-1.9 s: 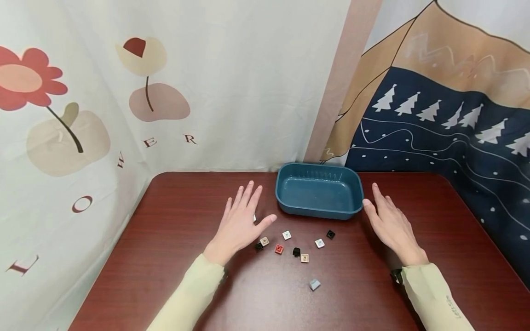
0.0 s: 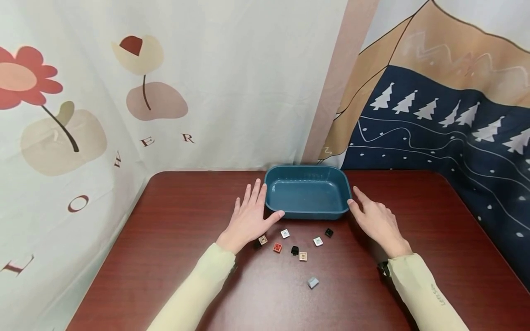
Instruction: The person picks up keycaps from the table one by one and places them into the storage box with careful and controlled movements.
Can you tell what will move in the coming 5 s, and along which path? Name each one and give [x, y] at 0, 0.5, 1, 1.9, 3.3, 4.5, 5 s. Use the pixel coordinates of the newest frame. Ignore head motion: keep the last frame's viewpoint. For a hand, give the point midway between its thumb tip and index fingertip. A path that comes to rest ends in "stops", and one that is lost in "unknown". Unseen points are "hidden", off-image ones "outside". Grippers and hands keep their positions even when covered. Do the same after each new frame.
right hand: [346, 194] [349, 207] [338, 226] [319, 238] [322, 218] [311, 192] [309, 199]

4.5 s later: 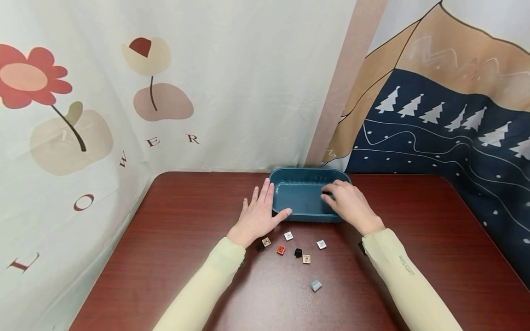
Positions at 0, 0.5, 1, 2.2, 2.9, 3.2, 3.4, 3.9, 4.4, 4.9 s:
right hand: [315, 195] [313, 201] [310, 192] [299, 260] [301, 294] [304, 295] [305, 294] [305, 284] [307, 271] [312, 243]

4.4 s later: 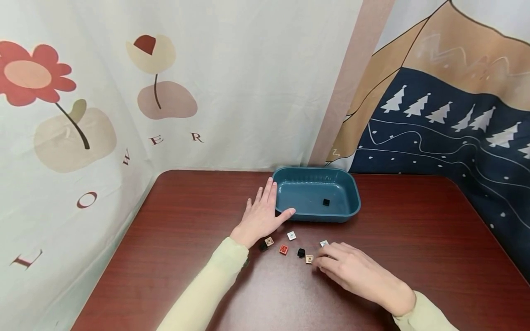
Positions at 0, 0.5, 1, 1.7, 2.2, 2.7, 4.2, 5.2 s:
right hand: [310, 272] [316, 244] [322, 220] [321, 198] [318, 192] [313, 192] [311, 194] [315, 215]

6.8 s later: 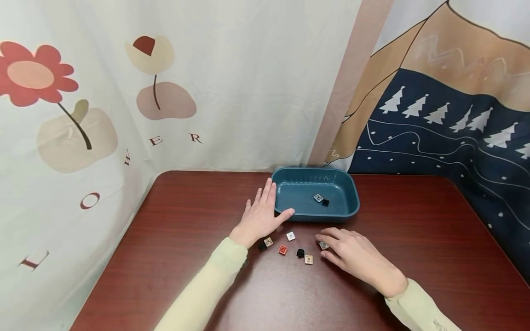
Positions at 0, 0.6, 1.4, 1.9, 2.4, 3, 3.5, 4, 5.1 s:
white keycap: [324, 246] [325, 244] [327, 241] [330, 226] [328, 209] [324, 194] [319, 195] [317, 197] [314, 202]
right hand: [312, 247] [313, 251] [317, 244] [320, 228] [319, 211] [315, 193] [309, 194] stops

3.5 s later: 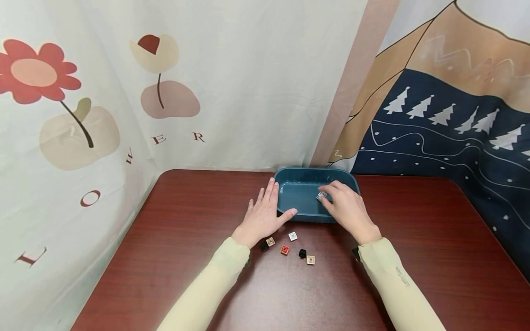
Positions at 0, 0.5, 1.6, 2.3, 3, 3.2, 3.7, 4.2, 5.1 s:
beige keycap: [311, 260] [311, 260] [311, 260] [311, 260] [311, 260] [311, 260] [311, 260] [311, 261] [326, 234]
right hand: [312, 194] [310, 198] [309, 195] [306, 215] [303, 244] [302, 251] [301, 263] [302, 264] [316, 237]

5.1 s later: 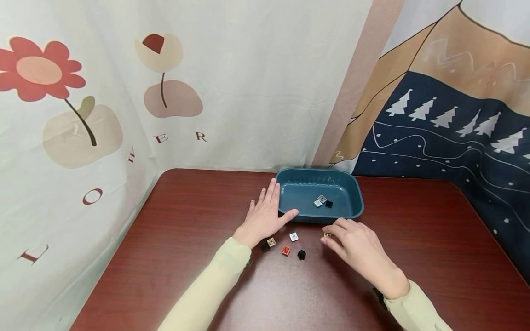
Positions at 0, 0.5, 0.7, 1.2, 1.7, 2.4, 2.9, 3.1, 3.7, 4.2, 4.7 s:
beige keycap: [327, 234] [336, 213] [337, 206] [335, 198] [328, 201] [326, 213] stops
right hand: [317, 237] [326, 215] [327, 207] [324, 198] [320, 202] [319, 199] [340, 191] [344, 199] [344, 203] stops

